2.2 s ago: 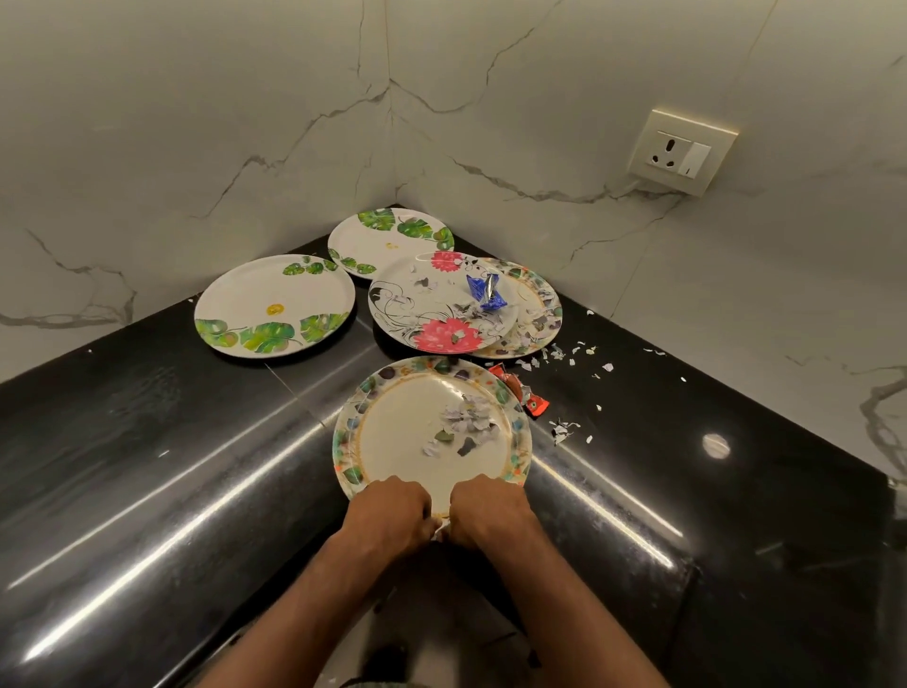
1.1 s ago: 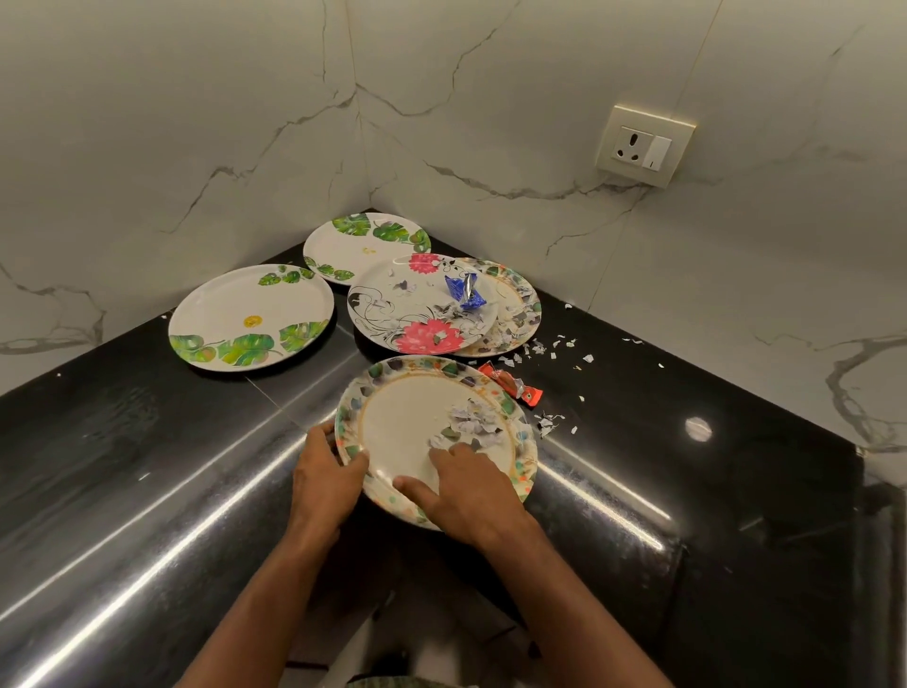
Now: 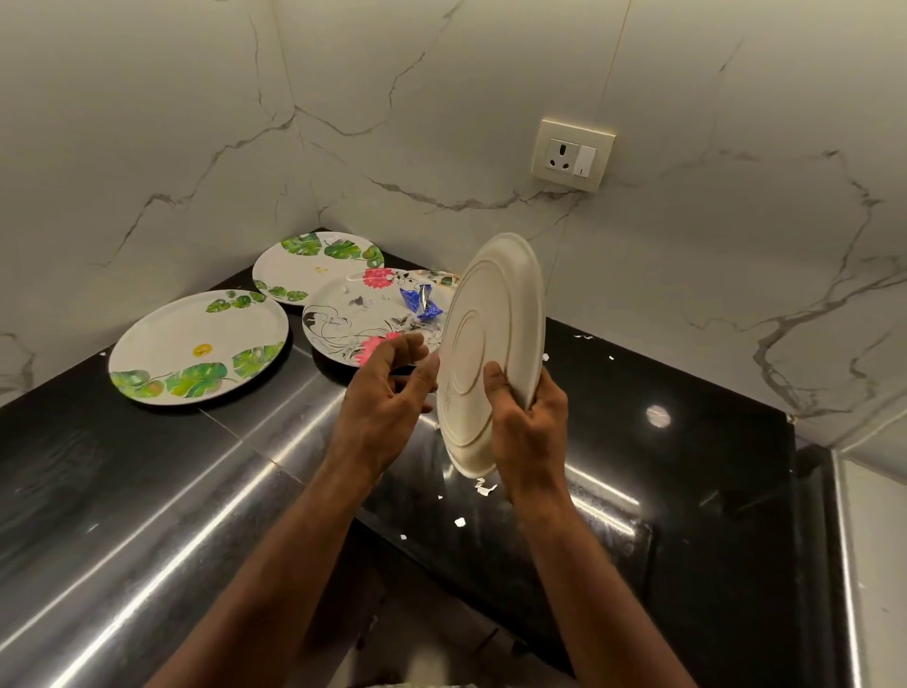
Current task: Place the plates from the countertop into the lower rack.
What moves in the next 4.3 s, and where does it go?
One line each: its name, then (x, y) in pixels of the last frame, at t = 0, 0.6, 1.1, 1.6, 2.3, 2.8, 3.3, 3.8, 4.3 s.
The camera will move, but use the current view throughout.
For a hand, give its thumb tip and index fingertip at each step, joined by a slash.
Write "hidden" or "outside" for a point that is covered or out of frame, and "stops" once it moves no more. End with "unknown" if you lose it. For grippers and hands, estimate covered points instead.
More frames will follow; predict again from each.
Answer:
plate with multicoloured patterned rim: (490, 355) (444, 366) (490, 411) (572, 536) outside outside outside outside outside
left hand: (435, 355)/(424, 337) (411, 380)/(415, 356) (407, 376)/(429, 377) (512, 453)/(535, 471) outside outside outside outside outside
right hand: (488, 366)/(498, 344) (425, 437)/(409, 379) (441, 418)/(459, 387) (510, 493)/(552, 460) outside outside outside outside outside

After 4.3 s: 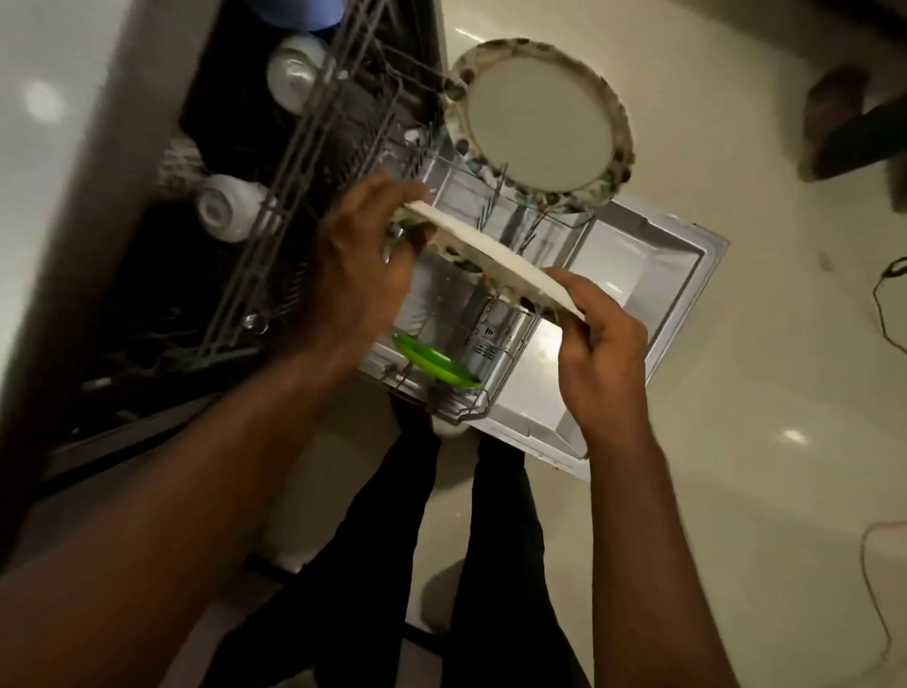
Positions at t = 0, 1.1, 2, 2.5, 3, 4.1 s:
plate with multicoloured patterned rim: (485, 264) (528, 173) (525, 175) (525, 175) (525, 175) hidden
left hand: (410, 230)/(419, 201) (486, 117)/(490, 110) (487, 336)/(460, 235) (274, 425)/(105, 254) outside outside
right hand: (568, 320)/(545, 270) (578, 204)/(561, 180) (541, 299)/(554, 237) (329, 348)/(272, 215) outside outside

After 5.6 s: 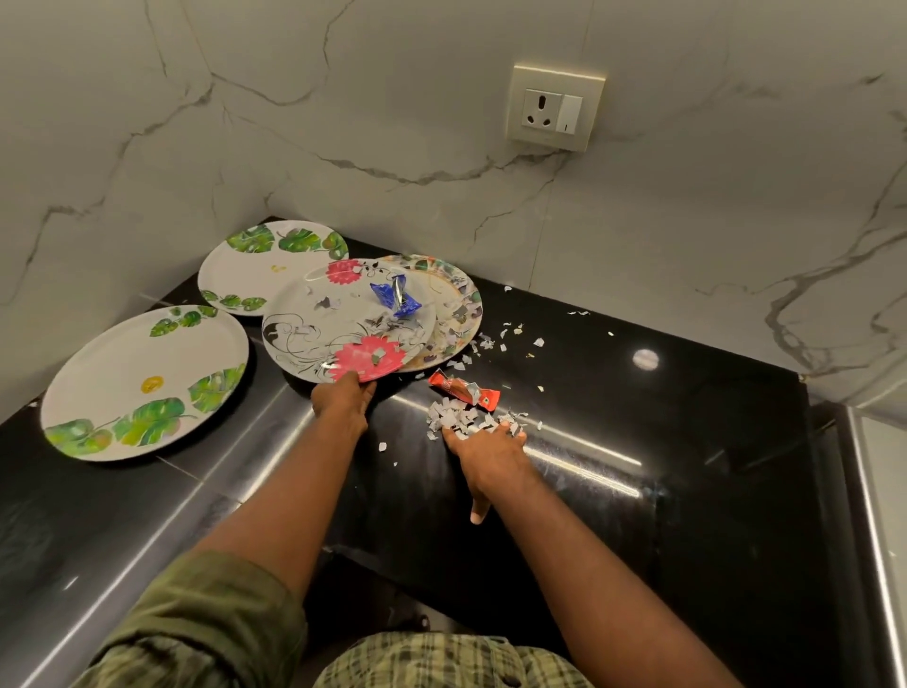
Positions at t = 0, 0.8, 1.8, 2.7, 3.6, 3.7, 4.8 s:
white plate with pink flowers: (349, 321) (345, 268) (370, 298) (416, 304) (595, 449) (617, 477) outside
left hand: (362, 378)/(347, 369) (318, 321)/(281, 266) (304, 342)/(275, 302) (336, 334)/(311, 289) (613, 327)/(596, 356) (676, 374)/(639, 388) outside
right hand: (472, 496)/(456, 420) (481, 519)/(448, 425) (461, 425)/(448, 351) (491, 421)/(507, 354) (627, 429)/(712, 388) (668, 445)/(770, 409) outside

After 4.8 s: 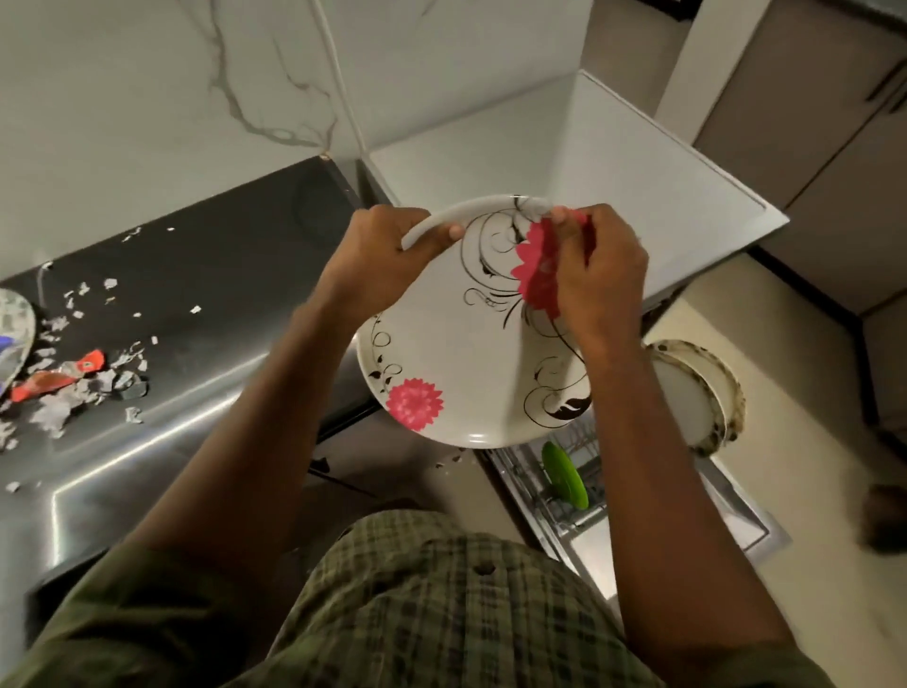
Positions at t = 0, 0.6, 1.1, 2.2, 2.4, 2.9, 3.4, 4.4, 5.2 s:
white plate with pink flowers: (479, 322) (734, 388) (672, 438) (676, 412) (667, 412) (661, 401) (639, 384) stops
left hand: (463, 221)/(432, 256) (747, 321)/(741, 329) (667, 398)/(685, 404) (683, 380)/(689, 380) (673, 380)/(679, 379) (656, 383)/(668, 351) (651, 404)/(657, 370) (544, 353)/(540, 304) (242, 476)/(190, 439)
right hand: (560, 203)/(563, 229) (790, 335)/(794, 355) (702, 450)/(701, 429) (703, 425)/(703, 414) (692, 425)/(693, 409) (691, 440)/(702, 433) (684, 427)/(687, 420) (574, 340)/(565, 322) (244, 451)/(226, 424)

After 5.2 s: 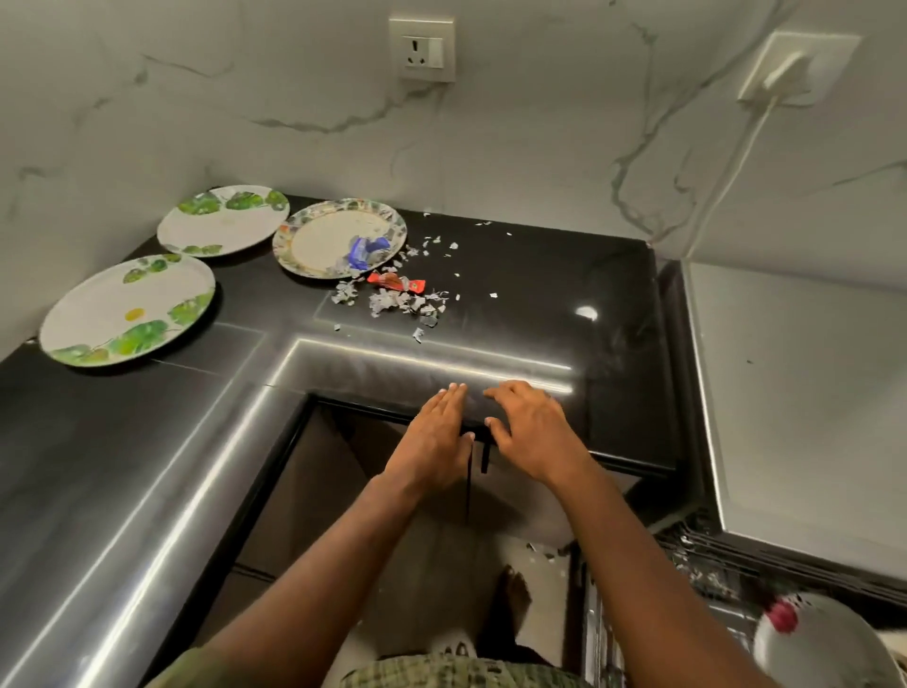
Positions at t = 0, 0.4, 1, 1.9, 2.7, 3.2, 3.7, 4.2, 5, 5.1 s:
plate with multicoloured patterned rim: (339, 238) (339, 238) (339, 238) (344, 256) (319, 238) (337, 178) (345, 209) (386, 218) (506, 307) (520, 307)
blue wrapper: (367, 251) (367, 251) (367, 251) (367, 251) (366, 273) (372, 269) stops
left hand: (470, 429)/(458, 379) (436, 383)/(417, 347) (410, 365)/(370, 324) (317, 268)/(312, 277) (281, 229)/(280, 239) (286, 191)/(278, 206) (294, 210)/(293, 210) (320, 208)/(316, 220) (462, 179)/(460, 172) (477, 188)/(478, 183)
right hand: (488, 414)/(486, 387) (449, 371)/(444, 350) (415, 346)/(415, 328) (395, 339)/(402, 328) (390, 347)/(407, 323) (394, 320)/(403, 310) (339, 268)/(353, 219) (352, 253)/(378, 205) (504, 179)/(518, 180) (532, 184)/(542, 194)

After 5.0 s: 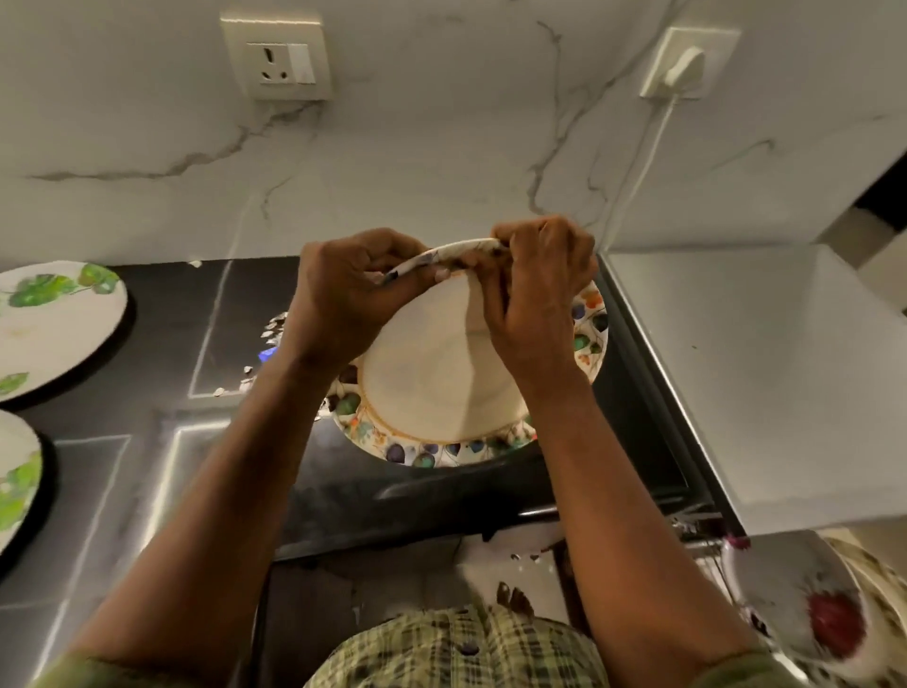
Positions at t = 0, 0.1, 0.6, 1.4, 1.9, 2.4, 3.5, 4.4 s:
plate with multicoloured patterned rim: (461, 355) (478, 351) (581, 373) (819, 456) outside outside outside (839, 617)
left hand: (437, 264)/(428, 251) (461, 272)/(455, 262) (578, 301)/(570, 303) (849, 371)/(793, 384) outside outside (880, 620)/(880, 628) (774, 582)/(809, 569)
right hand: (487, 249)/(498, 244) (532, 256)/(536, 260) (658, 293)/(662, 295) outside outside outside outside/(899, 679) (821, 652)/(814, 635)

